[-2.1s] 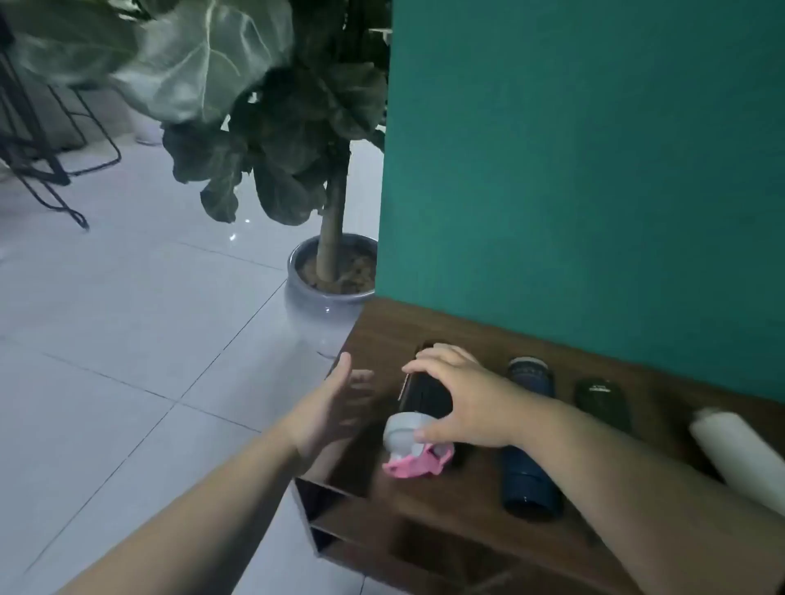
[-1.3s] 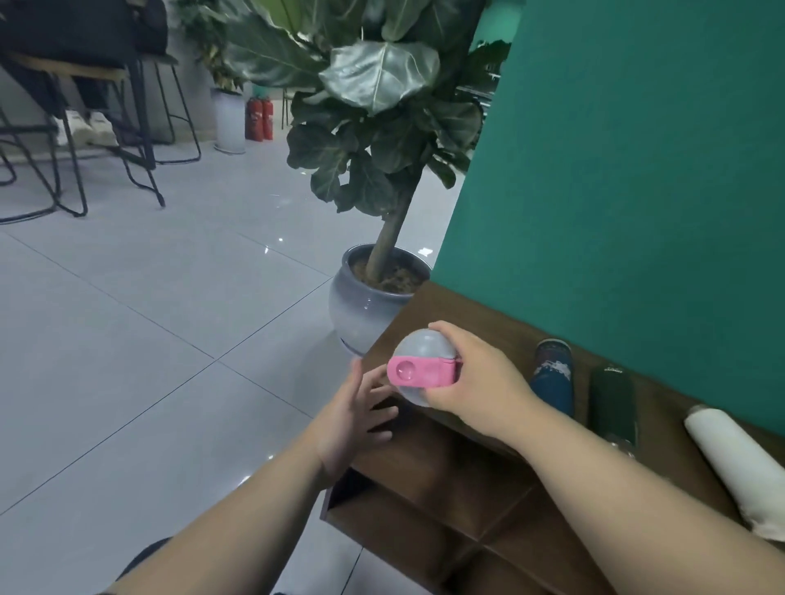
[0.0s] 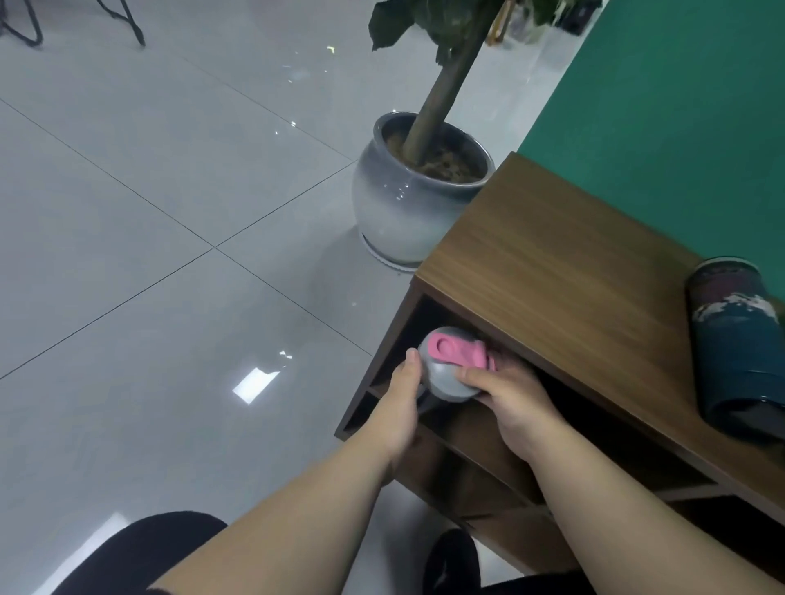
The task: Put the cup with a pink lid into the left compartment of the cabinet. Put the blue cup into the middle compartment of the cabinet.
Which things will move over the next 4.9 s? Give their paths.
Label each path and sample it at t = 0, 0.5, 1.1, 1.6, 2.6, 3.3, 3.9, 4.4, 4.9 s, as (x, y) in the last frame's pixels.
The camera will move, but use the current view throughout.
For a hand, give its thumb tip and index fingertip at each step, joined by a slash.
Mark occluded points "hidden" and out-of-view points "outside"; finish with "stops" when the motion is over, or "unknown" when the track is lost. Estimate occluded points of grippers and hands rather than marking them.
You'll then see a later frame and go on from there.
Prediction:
blue patterned thermos cup: (740, 348) (740, 348) (740, 348) (740, 348) outside (570, 522) (548, 429) (543, 416) (545, 419)
left hand: (413, 347)/(443, 360) (428, 343)/(424, 343) (421, 348)/(426, 352) (475, 445)/(484, 470) (515, 407)/(539, 446) (502, 457)/(497, 476) (504, 425)/(501, 430) (504, 413)/(503, 416) (507, 414)/(505, 416)
right hand: (453, 375)/(458, 352) (463, 355)/(452, 336) (470, 355)/(457, 336) (595, 506)/(565, 469) outside (600, 578)/(662, 546) (541, 431)/(584, 404) (536, 413)/(564, 405) (537, 422)/(563, 402)

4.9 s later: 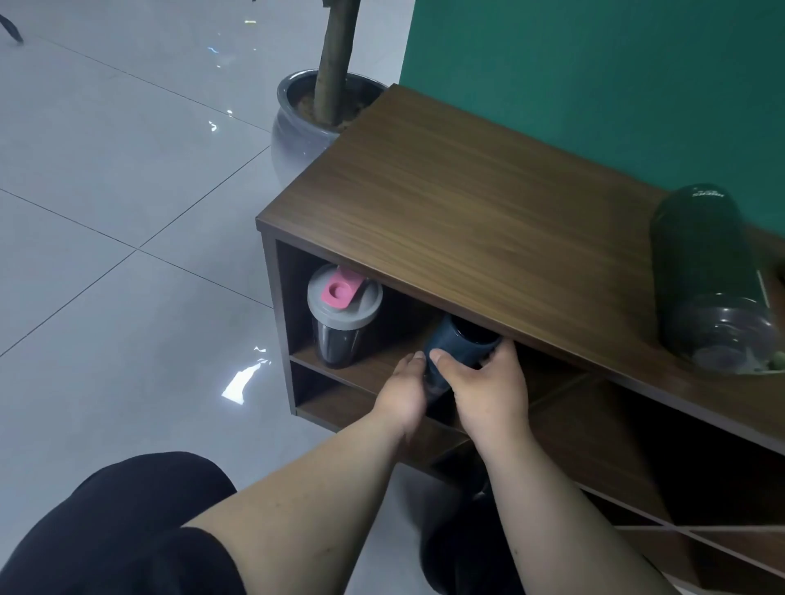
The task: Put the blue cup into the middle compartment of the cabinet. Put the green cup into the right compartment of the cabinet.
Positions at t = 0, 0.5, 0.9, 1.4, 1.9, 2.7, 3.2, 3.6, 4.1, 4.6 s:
blue patterned thermos cup: (456, 351) (454, 355) (444, 364) stops
translucent green bottle with strap: (711, 277) (711, 277) (711, 277) (723, 260) outside (636, 442) (610, 424) stops
left hand: (421, 354)/(427, 358) (423, 361)/(432, 368) (526, 488)/(517, 491) (556, 485)/(551, 492) (571, 489)/(595, 507) (616, 502)/(625, 432) (608, 477)/(597, 393) (601, 460)/(586, 377) (582, 449)/(569, 370) (594, 474)/(572, 383)
right hand: (429, 351)/(467, 329) (428, 393)/(482, 344) (652, 440)/(626, 410) (665, 319)/(757, 267) unknown

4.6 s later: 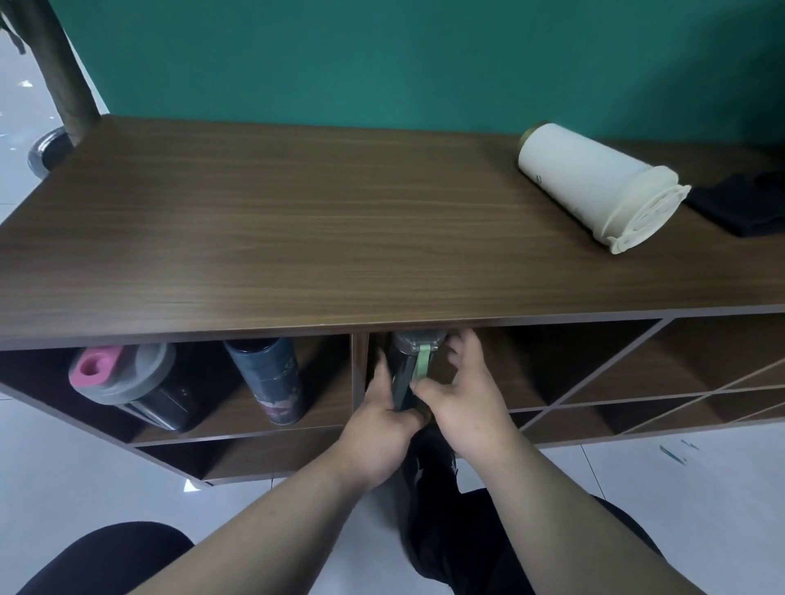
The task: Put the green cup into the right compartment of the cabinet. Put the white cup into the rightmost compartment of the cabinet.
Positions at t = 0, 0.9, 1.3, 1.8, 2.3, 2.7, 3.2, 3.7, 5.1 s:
white lidded travel cup: (601, 186) (599, 172) (657, 235) (544, 427) (509, 362) (505, 356) (512, 354) (513, 358) (505, 357)
left hand: (425, 411)/(388, 339) (503, 353)/(536, 338) (498, 369)/(532, 345) (542, 504)/(513, 422) (534, 420)/(530, 342) (549, 408)/(523, 327) (526, 389)/(516, 324) (536, 394)/(531, 336) (479, 467)/(453, 397)
right hand: (412, 383)/(438, 332) (594, 191)/(697, 168) (691, 244)/outside (544, 445)/(602, 359) (501, 368)/(528, 325) (497, 357)/(518, 316) (549, 361)/(547, 313) (533, 371)/(522, 326) (522, 374)/(551, 316)

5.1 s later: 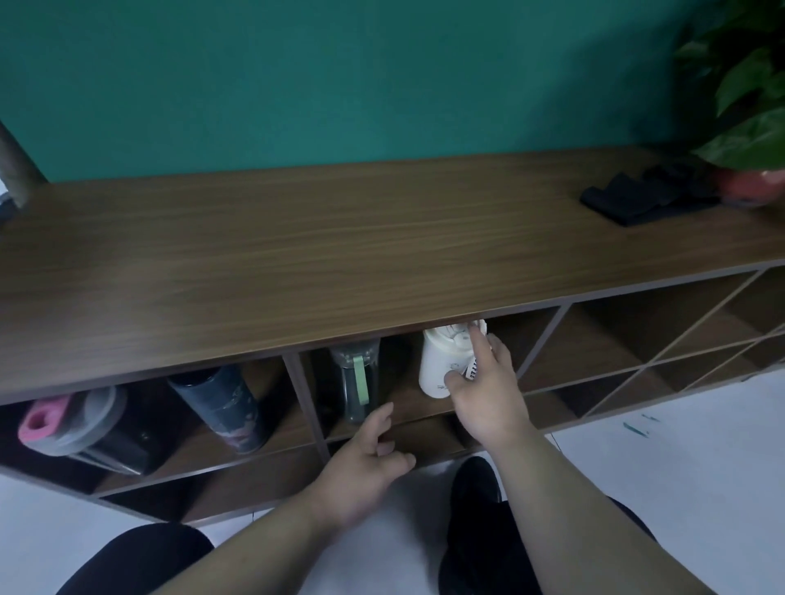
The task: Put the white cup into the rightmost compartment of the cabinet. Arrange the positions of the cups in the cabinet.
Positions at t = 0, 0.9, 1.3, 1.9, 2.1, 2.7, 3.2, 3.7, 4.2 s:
left hand: (414, 461)/(396, 402) (359, 439)/(327, 370) (363, 438)/(341, 360) (367, 440)/(347, 372) (348, 463)/(332, 400) (208, 467)/(175, 390) (224, 468)/(192, 388) (45, 519)/(26, 468) (28, 491)/(42, 423)
right hand: (453, 371)/(473, 316) (378, 387)/(393, 339) (365, 400)/(346, 344) (369, 407)/(350, 345) (369, 432)/(359, 401) (194, 447)/(227, 358) (216, 440)/(219, 372) (121, 490)/(156, 417) (65, 462)/(83, 393)

